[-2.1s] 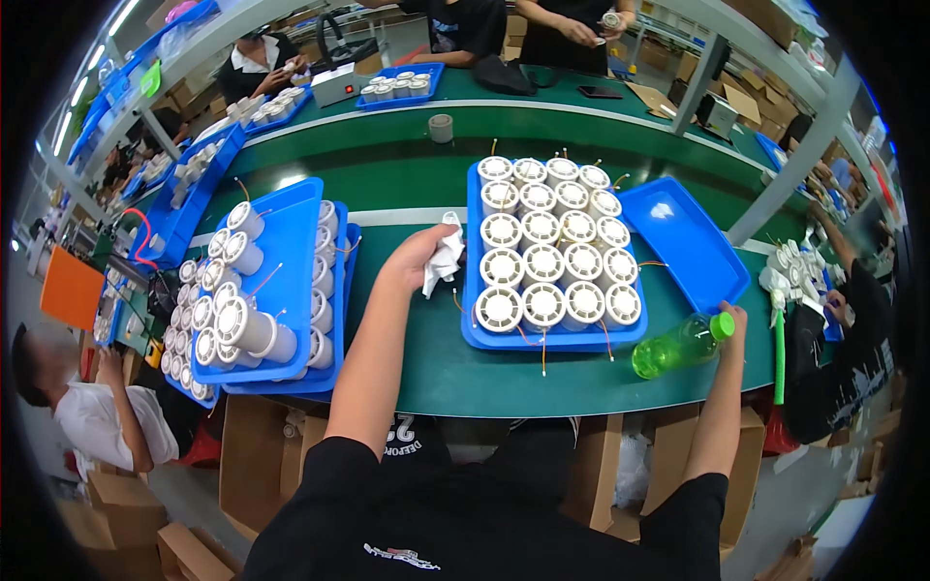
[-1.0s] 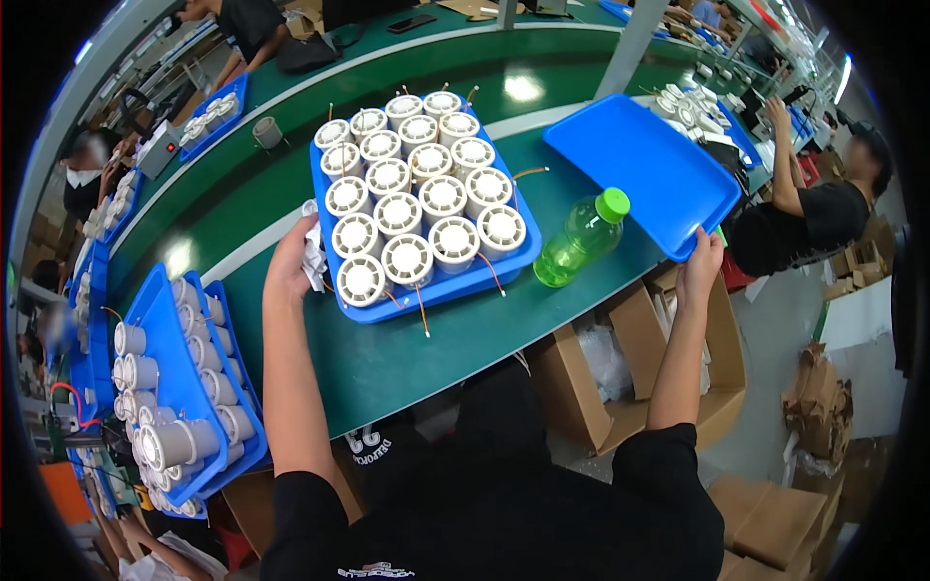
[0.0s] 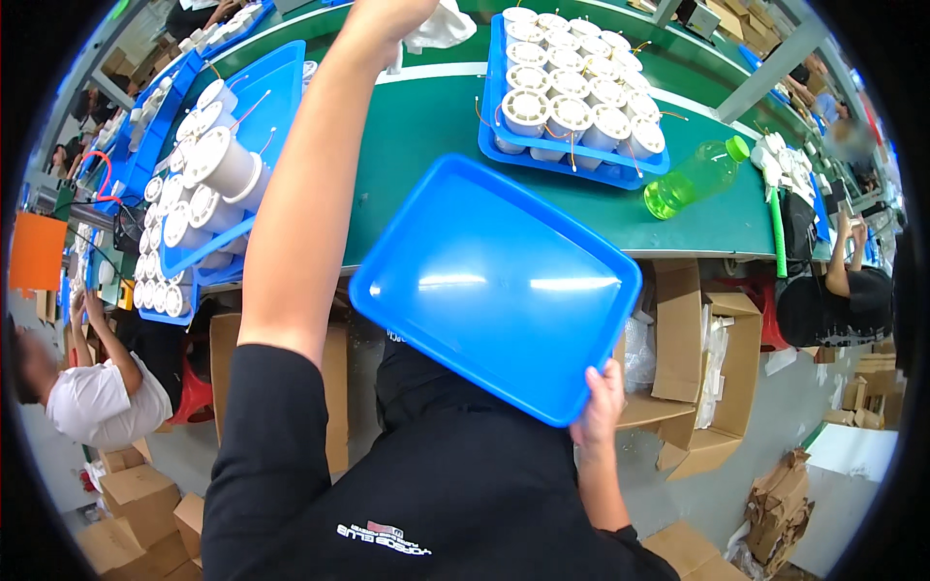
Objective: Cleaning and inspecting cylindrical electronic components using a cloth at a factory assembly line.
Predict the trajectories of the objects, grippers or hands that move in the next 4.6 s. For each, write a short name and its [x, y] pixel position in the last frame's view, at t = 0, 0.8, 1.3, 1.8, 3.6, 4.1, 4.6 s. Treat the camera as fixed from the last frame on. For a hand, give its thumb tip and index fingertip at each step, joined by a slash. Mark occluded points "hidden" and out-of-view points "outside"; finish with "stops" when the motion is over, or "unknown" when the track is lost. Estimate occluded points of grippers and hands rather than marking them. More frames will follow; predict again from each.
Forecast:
empty blue plastic tray: [494, 288] [500, 260] [518, 238] [509, 225] [461, 157] stops
green plastic bottle: [695, 179] [695, 179] [768, 206] stops
white cloth: [436, 29] [425, 260] [418, 250] [400, 289] [450, 249] [489, 376] [443, 330]
stacked blue trays full of white cylinders: [571, 99] [571, 99] [571, 99] [573, 102] [663, 120] stops
left hand: outside [445, 247]/[438, 233] [428, 241]/[426, 230] [406, 281]/[408, 263] [457, 250]/[448, 226] [503, 367]/[513, 352] [454, 315]/[457, 298]
right hand: [589, 369]/[594, 363] [665, 205]/[715, 200] [752, 205]/[771, 214] [626, 170]/[634, 167] [861, 383]/[867, 325] unknown

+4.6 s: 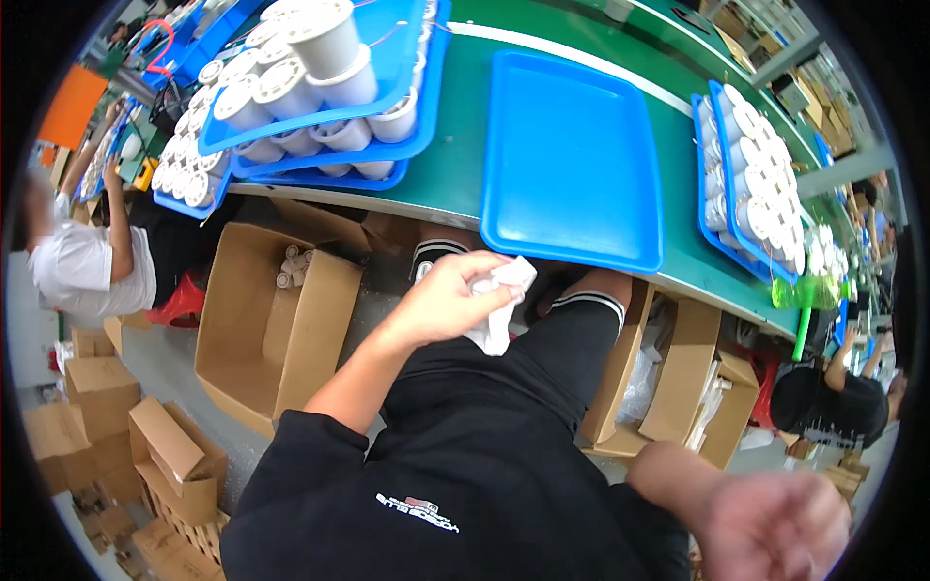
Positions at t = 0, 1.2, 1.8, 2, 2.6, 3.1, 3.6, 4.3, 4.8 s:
white cloth: [497, 305] [587, 222] [578, 123] [617, 187] [637, 214] [654, 230] [653, 244] [622, 235] [598, 245]
white cylindrical component with wire: [323, 38] [327, 45] [543, 142] [586, 204] [596, 215] [603, 223] [600, 243] [580, 213] [562, 216]
left hand: [516, 293]/[520, 278] [338, 37]/[314, 16] [518, 186]/[531, 104] [560, 244]/[572, 176] [584, 266]/[582, 203] [573, 260]/[580, 204] [571, 280]/[582, 229] [571, 258]/[553, 202] [551, 253]/[535, 195]

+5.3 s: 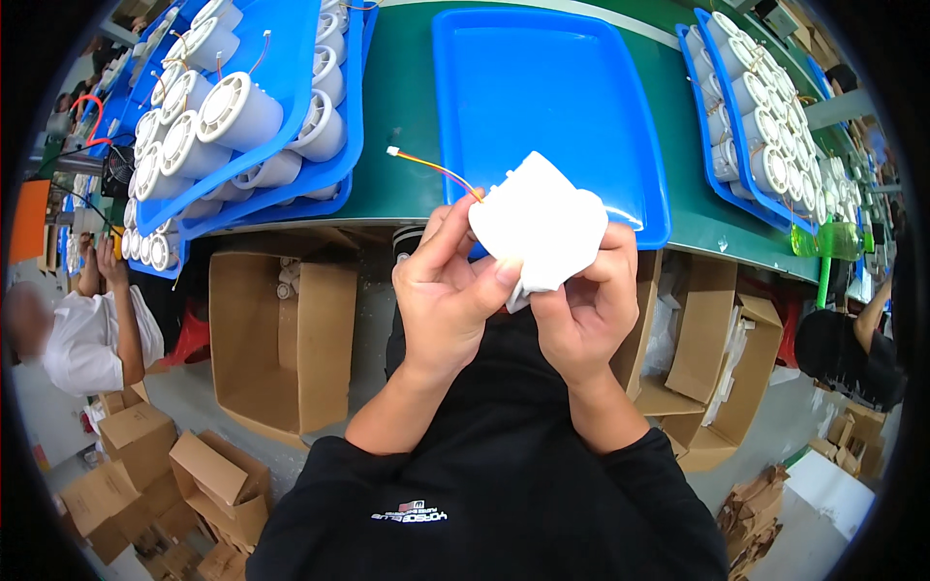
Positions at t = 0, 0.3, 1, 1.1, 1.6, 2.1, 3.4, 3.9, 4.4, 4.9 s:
white cloth: [570, 244] [566, 241] [554, 177] [536, 189] [561, 263] [536, 302] [571, 324] [603, 285] [581, 284] [626, 277]
white cylindrical component with wire: [520, 211] [506, 207] [514, 247] [519, 263] [542, 311] [559, 369] [570, 376] [566, 327] [568, 342] [552, 317]
left hand: [514, 259]/[483, 187] [466, 239]/[496, 199] [427, 244]/[508, 209] [438, 263]/[519, 232] [512, 341]/[520, 240] [508, 388]/[545, 343] [522, 399]/[539, 362] [530, 356]/[546, 307] [514, 361]/[536, 341] [506, 338]/[526, 347]
right hand: [530, 266]/[557, 257] [534, 259]/[554, 238] [573, 200]/[557, 173] [558, 206]/[533, 190] [590, 294]/[580, 281] [558, 314]/[532, 298] [546, 321]/[530, 326] [608, 283]/[598, 274] [586, 283]/[590, 277] [641, 265]/[644, 261]

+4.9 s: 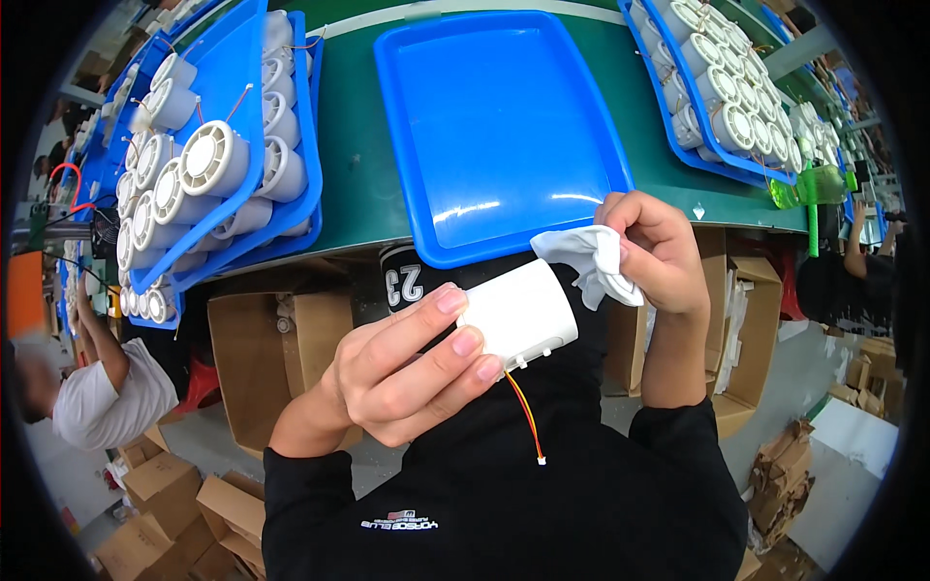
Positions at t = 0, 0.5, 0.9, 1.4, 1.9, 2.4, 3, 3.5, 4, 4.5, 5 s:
white cloth: [593, 261] [596, 259] [603, 271] [604, 270] [602, 282] [615, 286] [638, 338] [642, 335] [625, 321] [577, 307] [484, 225]
white cylindrical component with wire: [517, 314] [425, 181] [359, 144] [321, 225] [307, 309] [338, 287] [528, 30] [533, 21] [557, 14] stops
white cylindrical component with wire: [215, 160] [215, 160] [215, 160] [215, 160] [215, 160] [215, 160] [215, 160] [215, 160] [215, 160] [215, 164] [189, 117]
left hand: [478, 340]/[492, 346] [371, 232]/[403, 162] [336, 187]/[410, 126] [369, 191]/[391, 175] [352, 288]/[359, 261] [385, 263]/[401, 230] [527, 31]/[522, 4] [533, 20]/[537, 2] [558, 27]/outside [218, 133]/[182, 104] [187, 141]/[183, 77]
right hand: [605, 247]/[609, 242] [626, 243]/[629, 240] [635, 253]/[632, 249] [625, 246]/[639, 254] [627, 270]/[634, 266] [641, 277]/[643, 270] [661, 334]/[659, 330] [661, 332]/[658, 327] [652, 314]/[643, 308] [605, 288]/[606, 282] [506, 212]/[517, 204]

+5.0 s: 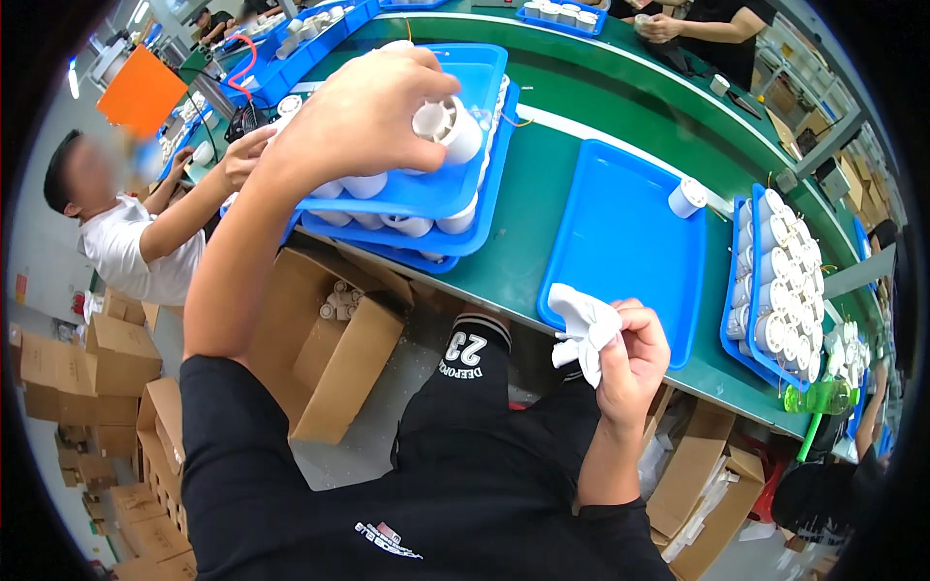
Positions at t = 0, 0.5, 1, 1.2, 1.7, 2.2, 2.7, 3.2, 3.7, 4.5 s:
white cloth: [584, 331] [615, 237] [644, 307] [641, 310] [617, 353] [624, 365] [670, 332] [629, 371] [619, 360] [605, 342]
white cylindrical component with wire: [449, 131] [576, 239] [611, 293] [608, 295] [611, 315] [598, 296] [619, 333] [608, 325] [608, 319] [603, 309]
left hand: [430, 141]/[451, 92] [558, 283]/[546, 219] [595, 335]/[584, 278] [593, 338]/[579, 280] [596, 356]/[586, 284] [584, 328]/[570, 274] [594, 347]/[607, 319] [598, 361]/[582, 299] [599, 363]/[581, 302] [593, 348]/[573, 288]
right hand: [602, 330]/[610, 328] [598, 242]/[623, 247] [639, 309]/[658, 307] [633, 314]/[650, 315] [604, 359]/[631, 356] [661, 337]/[674, 335] [680, 337]/[698, 331] [609, 361]/[617, 349] [605, 359]/[610, 341] [601, 352]/[614, 339]

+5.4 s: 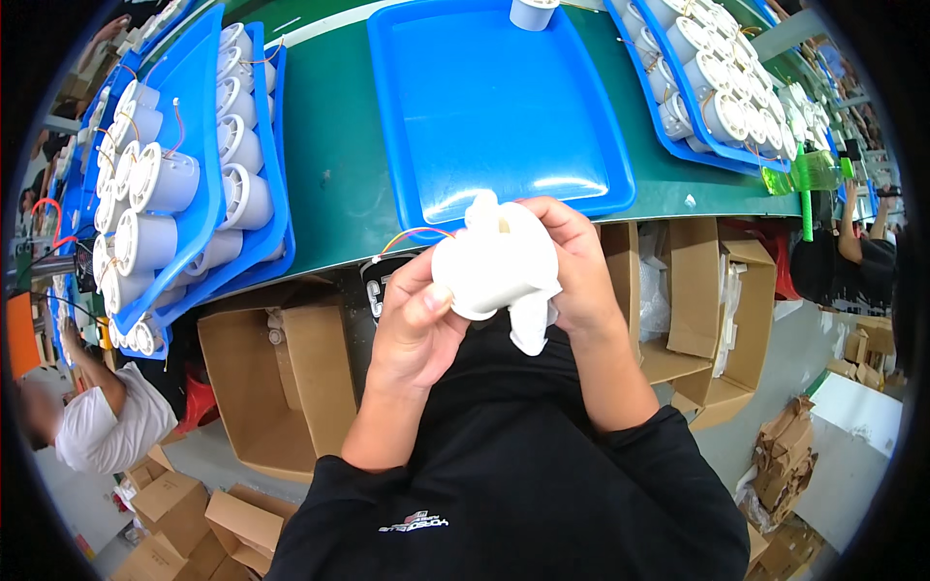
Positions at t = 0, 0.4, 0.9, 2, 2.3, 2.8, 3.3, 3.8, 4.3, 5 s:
white cloth: [529, 317] [479, 258] [580, 294] [631, 299] [621, 300] [519, 319] [554, 310] [601, 264] [570, 282] [624, 257]
white cylindrical component with wire: [491, 263] [508, 311] [508, 315] [517, 284] [523, 295] [530, 285] [523, 287] [526, 292] [521, 289] [504, 239]
left hand: [428, 284]/[465, 230] [461, 338]/[479, 242] [472, 344]/[476, 244] [495, 321]/[477, 290] [496, 331]/[497, 320] [507, 326]/[487, 324] [511, 330]/[499, 316] [507, 326]/[498, 323] [510, 332]/[497, 327] [498, 281]/[434, 259]
right hand: [516, 229]/[501, 219] [504, 257]/[482, 256] [551, 264]/[536, 266] [641, 288]/[632, 277] [632, 303]/[630, 287] [554, 333]/[548, 319] [554, 293]/[556, 280] [605, 260]/[614, 244] [573, 258]/[579, 249] [645, 229]/[656, 222]

